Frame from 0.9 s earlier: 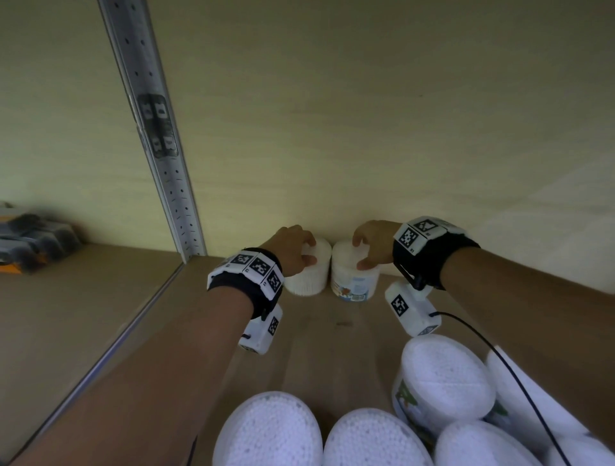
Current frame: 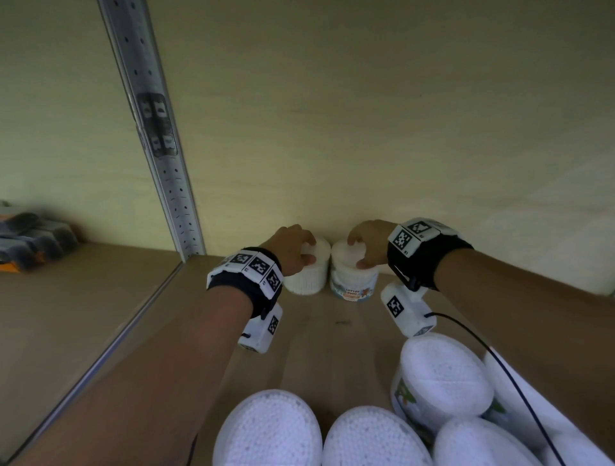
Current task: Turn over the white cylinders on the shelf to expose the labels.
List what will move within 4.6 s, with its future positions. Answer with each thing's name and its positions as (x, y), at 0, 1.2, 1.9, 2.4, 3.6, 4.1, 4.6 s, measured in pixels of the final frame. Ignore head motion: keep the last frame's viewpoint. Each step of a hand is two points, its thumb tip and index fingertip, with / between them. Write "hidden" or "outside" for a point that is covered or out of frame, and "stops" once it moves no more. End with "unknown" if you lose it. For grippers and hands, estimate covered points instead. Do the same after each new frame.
white cylindrical tub with colorful label: (307, 270) (311, 270) (311, 271) (311, 270) (306, 271) (301, 296) (288, 355)
white cylindrical tub with colorful label: (354, 273) (353, 272) (354, 272) (354, 272) (353, 273) (352, 306) (350, 353)
left hand: (314, 256)/(311, 242) (322, 252)/(303, 238) (322, 240)/(314, 228) (304, 254)/(318, 239) (311, 257)/(315, 242) (313, 282)/(317, 265) (302, 346)/(307, 313)

